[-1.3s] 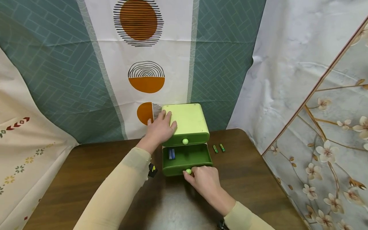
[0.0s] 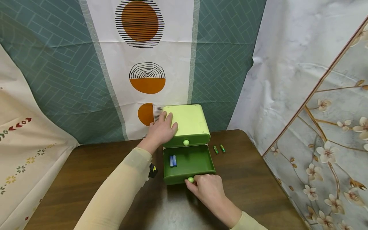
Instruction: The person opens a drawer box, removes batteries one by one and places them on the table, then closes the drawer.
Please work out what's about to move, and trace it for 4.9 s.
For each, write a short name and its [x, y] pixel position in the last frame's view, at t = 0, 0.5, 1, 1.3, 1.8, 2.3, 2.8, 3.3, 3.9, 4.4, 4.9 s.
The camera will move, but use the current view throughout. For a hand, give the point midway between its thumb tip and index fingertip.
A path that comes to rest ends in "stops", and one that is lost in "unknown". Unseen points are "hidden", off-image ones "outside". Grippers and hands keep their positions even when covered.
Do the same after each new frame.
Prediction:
right hand: [191, 186] [191, 188] [191, 189] [191, 189] [191, 188] [190, 182] [187, 170] [183, 163] [178, 161] [176, 162] [174, 162]

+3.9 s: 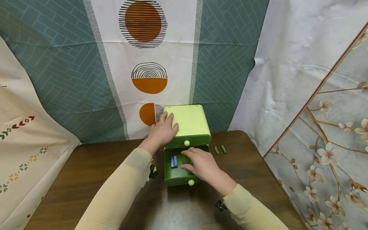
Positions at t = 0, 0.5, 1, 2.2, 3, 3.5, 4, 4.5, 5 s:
blue battery: [175, 162] [175, 162] [175, 162] [175, 162] [177, 163] [179, 162] [182, 161] [185, 161] [190, 162]
right hand: [179, 161] [177, 162] [175, 162] [173, 163] [175, 163] [177, 163] [180, 163] [183, 164] [188, 164]

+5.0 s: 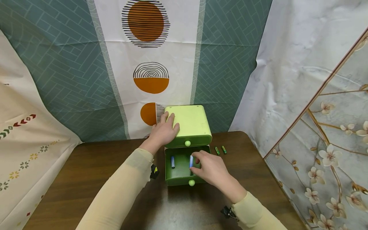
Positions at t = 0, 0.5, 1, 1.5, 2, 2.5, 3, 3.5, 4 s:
blue battery: [191, 162] [198, 162] [208, 161] [215, 161] [222, 160] [225, 163] [224, 163] [222, 163] [221, 162]
right hand: [189, 164] [197, 164] [206, 164] [214, 164] [221, 163] [224, 165] [224, 166] [221, 164] [222, 164]

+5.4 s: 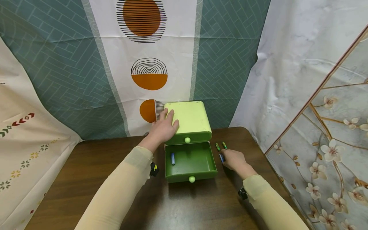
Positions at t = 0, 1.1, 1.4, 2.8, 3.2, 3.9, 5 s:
right hand: [221, 160] [222, 158] [221, 156] [212, 154] [205, 156] [191, 158] [175, 159]

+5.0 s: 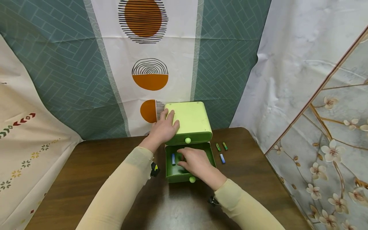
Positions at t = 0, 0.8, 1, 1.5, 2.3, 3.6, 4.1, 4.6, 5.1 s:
blue battery: [173, 158] [173, 158] [173, 158] [173, 158] [174, 159] [176, 159] [178, 159] [181, 158] [185, 158]

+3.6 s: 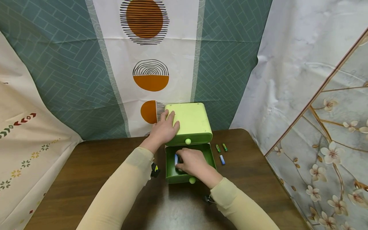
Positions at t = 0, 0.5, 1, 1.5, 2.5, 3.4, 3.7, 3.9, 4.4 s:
blue battery: [176, 160] [178, 160] [181, 159] [185, 159] [198, 158] [212, 156] [217, 156] [219, 156] [224, 155]
right hand: [174, 162] [176, 161] [178, 161] [183, 161] [196, 160] [210, 158] [216, 158] [218, 157] [223, 158]

